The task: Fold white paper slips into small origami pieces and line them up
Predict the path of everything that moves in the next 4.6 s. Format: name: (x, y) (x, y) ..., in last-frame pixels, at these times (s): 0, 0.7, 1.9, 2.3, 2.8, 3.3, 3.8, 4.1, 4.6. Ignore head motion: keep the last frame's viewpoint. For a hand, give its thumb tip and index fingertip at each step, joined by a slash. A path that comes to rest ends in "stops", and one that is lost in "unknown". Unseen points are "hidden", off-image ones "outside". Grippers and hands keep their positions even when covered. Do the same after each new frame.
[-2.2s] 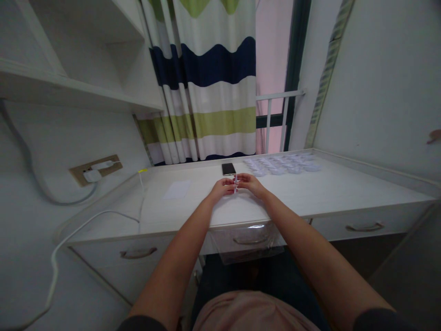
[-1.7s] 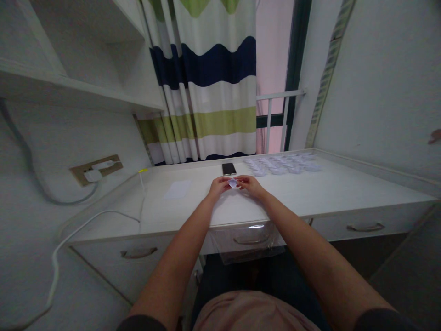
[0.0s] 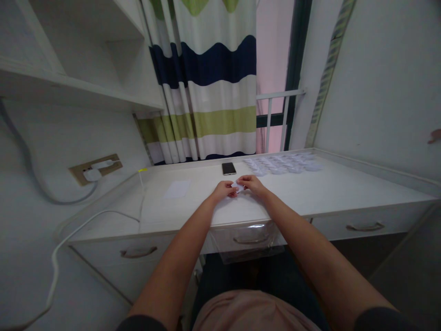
folded white origami piece: (236, 187) (234, 186) (232, 185) (232, 184) (232, 184) (231, 183) (233, 181) stops
left hand: (241, 189)/(237, 190) (236, 182)/(234, 185) (236, 184)/(234, 184) (236, 184)/(233, 183) (235, 184)/(233, 181) (234, 182)/(233, 181) (230, 176)/(228, 176) (228, 174)/(225, 175) (237, 181)/(234, 177)
right hand: (236, 182)/(237, 184) (236, 184)/(237, 187) (236, 184)/(236, 186) (235, 184)/(235, 187) (234, 183)/(233, 184) (232, 182)/(234, 183) (236, 176)/(239, 178) (241, 172)/(244, 174) (242, 171)/(244, 173)

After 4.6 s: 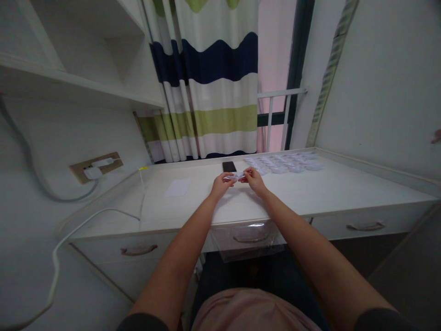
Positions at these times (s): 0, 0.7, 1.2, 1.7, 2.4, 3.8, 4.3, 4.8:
left hand: (238, 180)/(234, 176) (239, 184)/(236, 178) (239, 184)/(237, 178) (239, 184)/(236, 180) (236, 181)/(233, 179) (235, 184)/(234, 186) stops
right hand: (242, 170)/(245, 172) (242, 173)/(240, 175) (242, 179)/(239, 178) (244, 179)/(239, 180) (236, 183)/(236, 181) stops

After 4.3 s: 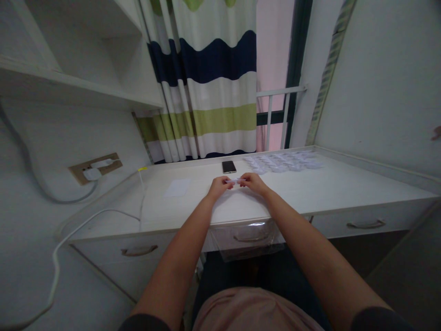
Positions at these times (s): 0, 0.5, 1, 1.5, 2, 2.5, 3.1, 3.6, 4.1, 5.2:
left hand: (235, 184)/(233, 184) (235, 184)/(234, 183) (234, 186)/(232, 189) (235, 182)/(233, 179) (237, 184)/(234, 180) (236, 184)/(233, 180) (238, 182)/(234, 181) (236, 180)/(235, 179) (233, 177)/(236, 180) (230, 174)/(232, 180)
right hand: (237, 182)/(239, 185) (238, 184)/(237, 183) (238, 184)/(239, 188) (238, 184)/(238, 176) (236, 184)/(235, 182) (235, 186)/(236, 186) (236, 182)/(238, 182) stops

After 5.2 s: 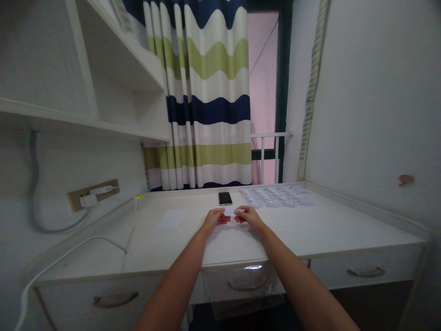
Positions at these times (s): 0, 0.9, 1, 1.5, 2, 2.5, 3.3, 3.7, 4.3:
folded white origami piece: (231, 211) (230, 215) (232, 218) (232, 221) (232, 220) (232, 221) (231, 220) stops
left hand: (226, 207)/(227, 214) (228, 209)/(227, 211) (228, 209)/(228, 210) (231, 213)/(231, 210) (232, 213)/(233, 209) (233, 216)/(234, 209) stops

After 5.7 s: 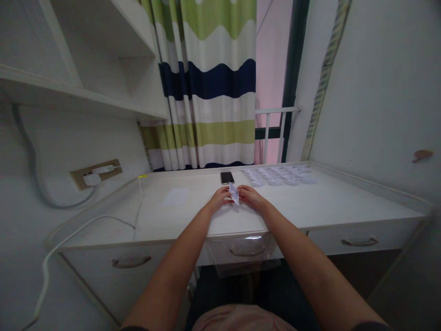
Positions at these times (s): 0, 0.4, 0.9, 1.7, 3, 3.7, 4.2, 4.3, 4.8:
folded white origami piece: (234, 194) (234, 193) (231, 188) (233, 188) (294, 160) (315, 168) (312, 170) stops
left hand: (234, 195)/(234, 190) (234, 191)/(234, 190) (226, 184)/(224, 187) (226, 187)/(224, 190) (285, 163)/(285, 163) (305, 169)/(309, 169) (301, 168)/(306, 168) stops
right hand: (236, 192)/(238, 192) (236, 191)/(238, 191) (237, 189)/(238, 188) (243, 186)/(244, 187) (304, 158)/(304, 158) (322, 169)/(323, 167) (318, 170)/(318, 169) (318, 170)/(318, 169) (316, 172)/(316, 170)

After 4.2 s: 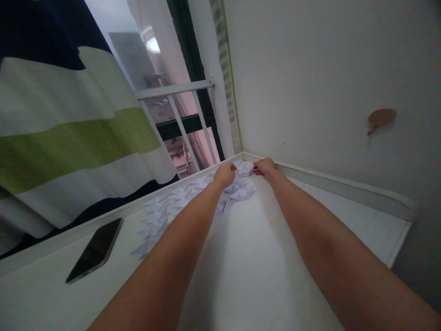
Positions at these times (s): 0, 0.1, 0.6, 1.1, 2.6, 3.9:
left hand: (230, 173)/(236, 170) (231, 172)/(236, 171) (232, 174)/(236, 172) (229, 169)/(233, 167) outside unknown
right hand: (252, 166)/(251, 165) (252, 166)/(251, 165) (250, 169)/(250, 166) (250, 166)/(250, 165) outside outside

